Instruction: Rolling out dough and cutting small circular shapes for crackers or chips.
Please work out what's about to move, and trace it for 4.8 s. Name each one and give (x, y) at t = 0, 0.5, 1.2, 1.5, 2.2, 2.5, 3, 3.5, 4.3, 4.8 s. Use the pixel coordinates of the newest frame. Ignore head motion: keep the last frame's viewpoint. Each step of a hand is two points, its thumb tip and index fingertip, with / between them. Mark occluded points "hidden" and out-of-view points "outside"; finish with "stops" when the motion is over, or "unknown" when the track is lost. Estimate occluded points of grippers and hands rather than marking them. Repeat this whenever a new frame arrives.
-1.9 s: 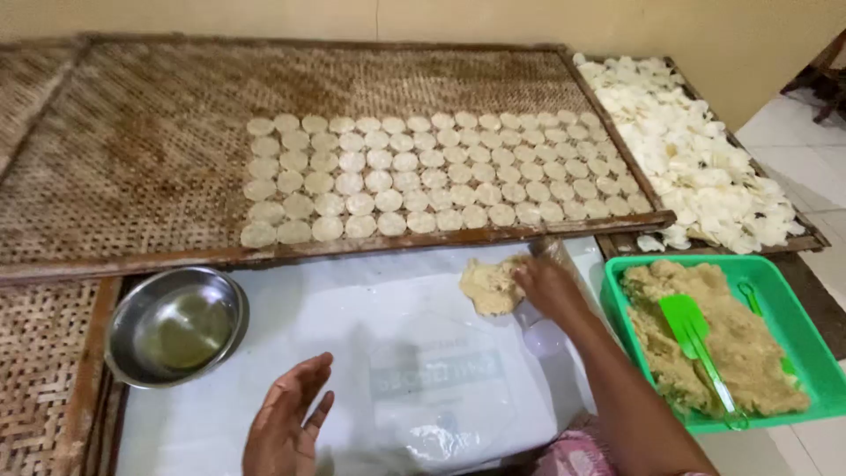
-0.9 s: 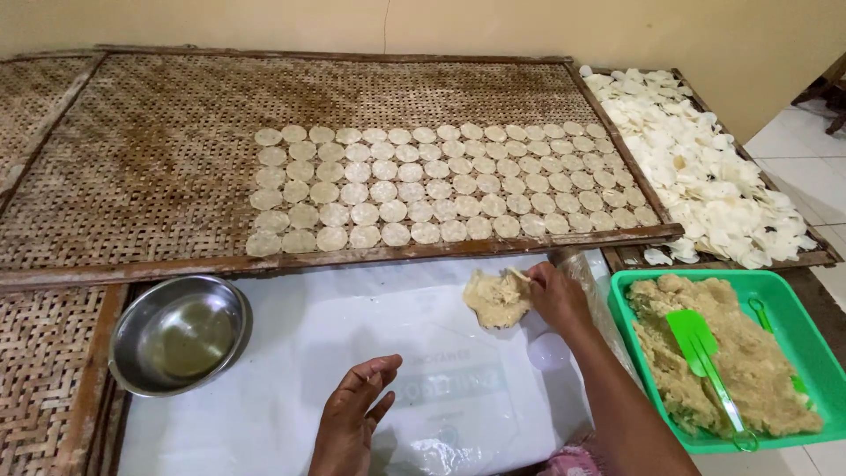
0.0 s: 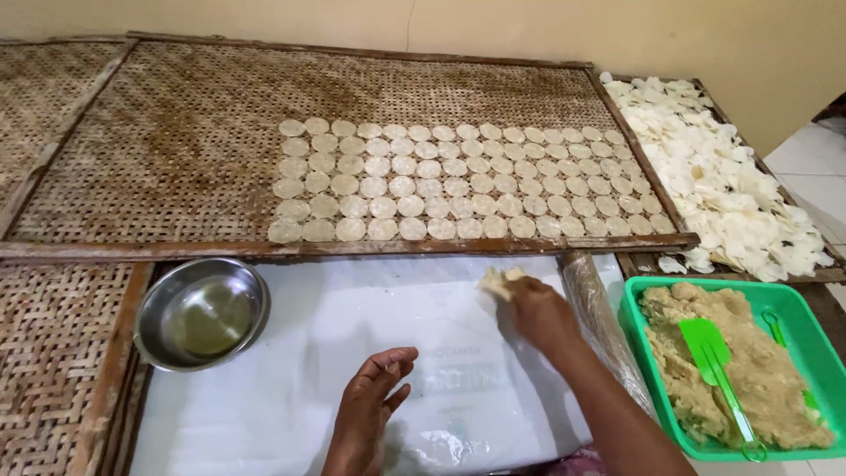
piece of pale dough: (501, 284) (487, 300) (479, 324) (447, 355) (452, 370) (449, 375) (427, 393) (424, 393) stops
plastic-wrapped wooden rolling pin: (605, 336) (605, 336) (605, 336) (605, 336) (605, 336) (605, 336) (605, 336) (627, 332) (649, 337) (439, 401)
left hand: (393, 359)/(412, 358) (432, 383)/(438, 377) (440, 385)/(431, 370) (424, 380)/(418, 360) (434, 376)/(434, 356) (439, 385)/(434, 360) (424, 400)/(401, 374) (459, 395)/(424, 333) (375, 333)/(373, 295) (405, 401)/(388, 353)
right hand: (510, 295)/(512, 286) (493, 338)/(494, 290) (505, 322)/(488, 308) (483, 361)/(468, 327) (483, 348)/(442, 352) (484, 354)/(453, 336) (561, 354)/(541, 319) (601, 326)/(614, 282) (635, 352)/(656, 299) (442, 439)/(436, 375)

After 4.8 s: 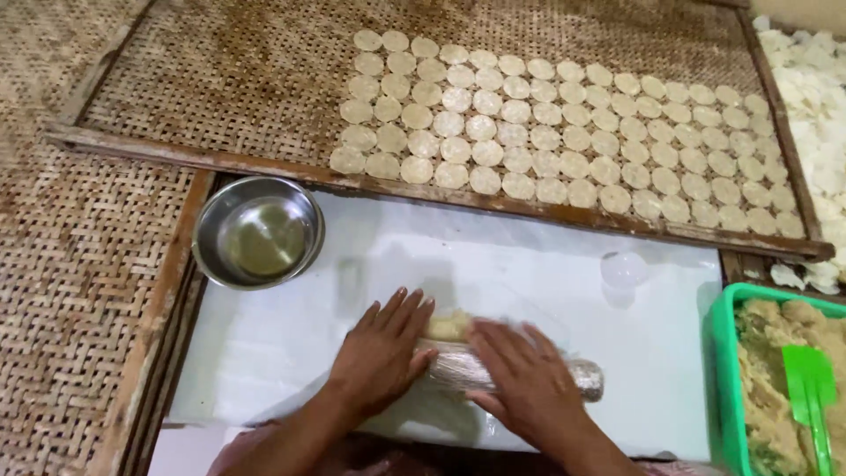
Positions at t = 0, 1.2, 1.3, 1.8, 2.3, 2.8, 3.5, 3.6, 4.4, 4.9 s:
plastic-wrapped wooden rolling pin: (473, 368) (461, 311) (463, 326) (474, 400) (474, 404) (473, 397) (457, 365) (453, 356) (454, 262) (450, 231)
left hand: (436, 351)/(426, 299) (422, 291)/(410, 249) (422, 307)/(410, 273) (430, 346)/(416, 307) (334, 334)/(281, 287) (445, 392)/(442, 356) (441, 391)/(427, 338) (447, 390)/(425, 344) (453, 292)/(451, 241) (435, 213)/(450, 172)
right hand: (468, 396)/(473, 333) (485, 292)/(486, 263) (487, 302)/(488, 272) (489, 365)/(490, 312) (499, 380)/(495, 330) (536, 394)/(537, 352) (482, 402)/(496, 346) (473, 400)/(497, 345) (496, 286)/(502, 288) (492, 227)/(514, 232)

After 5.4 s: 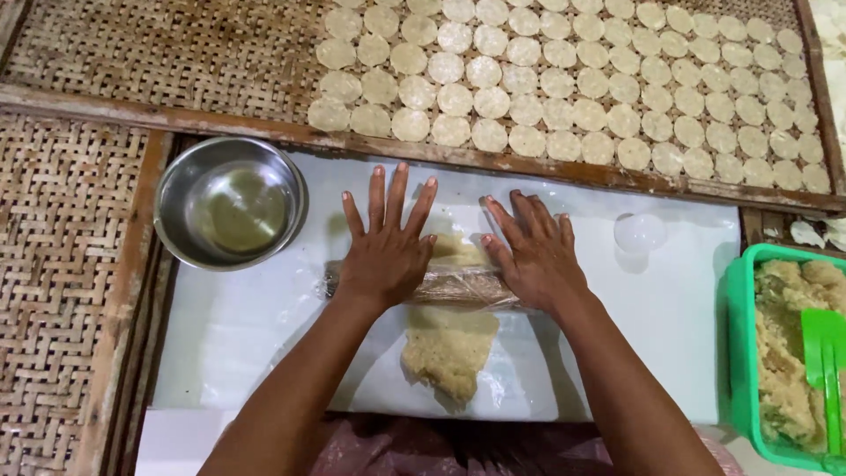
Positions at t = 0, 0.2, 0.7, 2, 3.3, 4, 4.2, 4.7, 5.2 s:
piece of pale dough: (451, 328) (451, 328) (451, 328) (468, 359) (445, 357) stops
plastic-wrapped wooden rolling pin: (444, 286) (443, 299) (443, 351) (579, 248) (443, 329) (447, 298) (446, 309) (444, 357) (448, 350)
left hand: (429, 235)/(429, 182) (425, 255)/(431, 199) (429, 333)/(420, 279) (445, 400)/(455, 389) (418, 290)/(415, 240) (418, 239)/(416, 184) (418, 269)/(410, 219) (418, 338)/(403, 291) (426, 320)/(405, 266)
right hand: (488, 238)/(491, 203) (490, 257)/(491, 217) (483, 380)/(486, 321) (597, 340)/(611, 282) (491, 314)/(489, 273) (493, 259)/(490, 232) (490, 286)/(486, 258) (504, 353)/(504, 303) (496, 343)/(514, 297)

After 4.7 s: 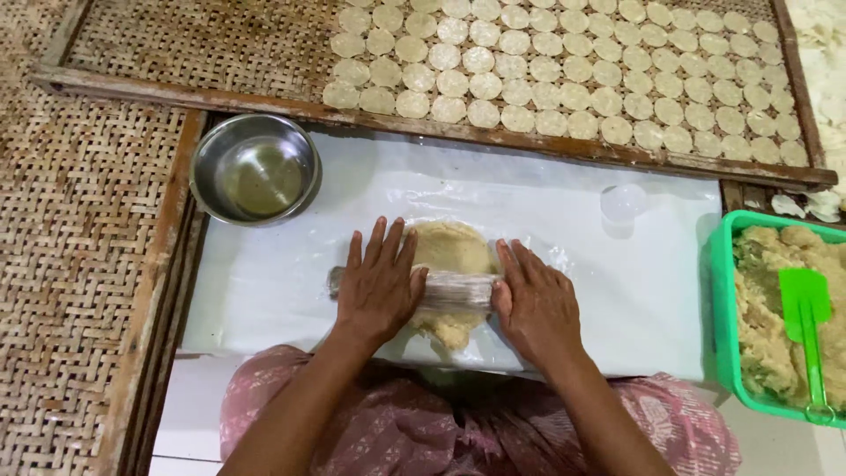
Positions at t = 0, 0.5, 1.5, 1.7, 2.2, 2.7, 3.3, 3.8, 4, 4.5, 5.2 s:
plastic-wrapped wooden rolling pin: (447, 291) (450, 284) (445, 300) (447, 295) (456, 222) (455, 225) (448, 244) (443, 262) (443, 272) (443, 280) (441, 291)
left hand: (423, 271)/(410, 236) (430, 260)/(412, 212) (439, 311)/(422, 276) (421, 312)/(407, 273) (443, 209)/(436, 155) (441, 213)/(427, 169) (434, 194)/(424, 154) (422, 227)/(419, 188) (420, 244)/(416, 202) (419, 258)/(409, 221) (411, 227)/(395, 194)
right hand: (500, 284)/(500, 243) (493, 274)/(509, 234) (481, 336)/(482, 280) (491, 323)/(491, 275) (489, 212)/(490, 179) (491, 217)/(498, 177) (483, 205)/(488, 168) (481, 230)/(482, 196) (483, 246)/(479, 212) (489, 258)/(482, 222) (472, 244)/(475, 217)

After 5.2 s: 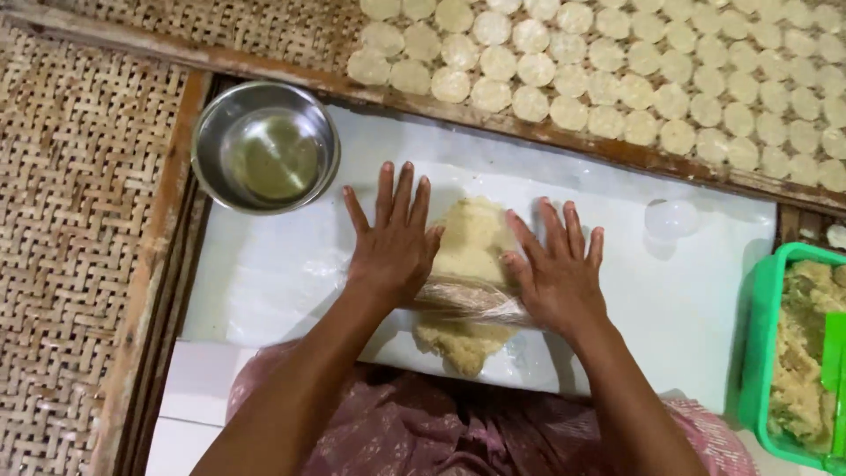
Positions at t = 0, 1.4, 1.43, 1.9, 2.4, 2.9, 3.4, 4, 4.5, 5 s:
plastic-wrapped wooden rolling pin: (465, 299) (461, 358) (460, 356) (468, 280) (466, 267) (466, 346) (475, 263) (475, 186) (471, 232) (465, 279)
left hand: (439, 225)/(423, 182) (434, 321)/(412, 264) (436, 329)/(410, 271) (438, 235)/(426, 183) (436, 215)/(420, 160) (417, 365)/(404, 320) (454, 294)/(432, 234) (438, 97)/(449, 42) (431, 184)/(433, 130) (432, 271)/(416, 225)
right hand: (506, 252)/(510, 217) (508, 354)/(516, 303) (508, 356)/(518, 306) (525, 242)/(523, 209) (511, 231)/(519, 194) (514, 380)/(518, 319) (503, 288)/(519, 245) (518, 131)/(532, 83) (524, 204)/(525, 156) (509, 281)/(524, 231)

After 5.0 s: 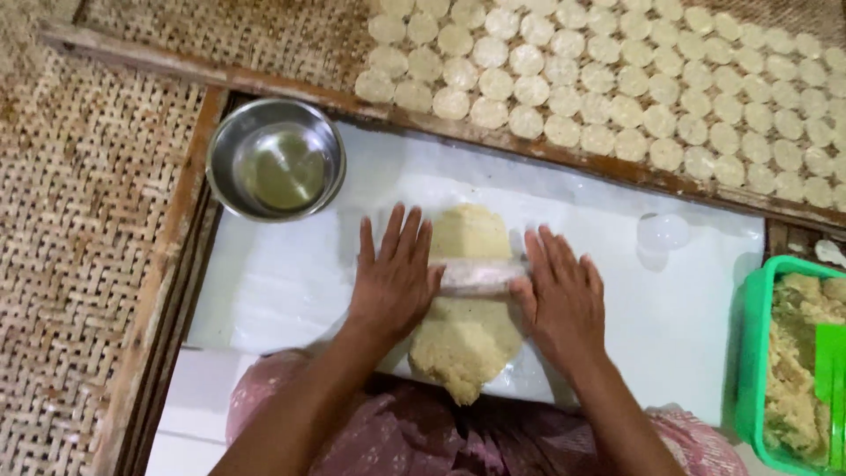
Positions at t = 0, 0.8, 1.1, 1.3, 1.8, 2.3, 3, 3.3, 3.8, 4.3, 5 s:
plastic-wrapped wooden rolling pin: (472, 278) (465, 351) (464, 336) (470, 305) (474, 255) (469, 335) (464, 251) (465, 274) (461, 233) (474, 207) (465, 320)
left hand: (440, 269)/(425, 225) (420, 360)/(420, 303) (438, 351)/(423, 285) (441, 313)/(428, 257) (434, 189)/(430, 139) (435, 352)/(425, 295) (470, 251)/(497, 240) (439, 288)/(456, 244) (465, 210)/(458, 160) (462, 147)/(454, 95) (424, 341)/(429, 293)
right hand: (514, 281)/(528, 232) (511, 388)/(518, 328) (501, 361)/(532, 313) (517, 309)/(531, 269) (519, 202)/(526, 172) (505, 366)/(519, 308) (558, 339)/(558, 284) (533, 311)/(545, 268) (504, 225)/(505, 186) (513, 172)/(516, 133) (509, 342)/(508, 294)

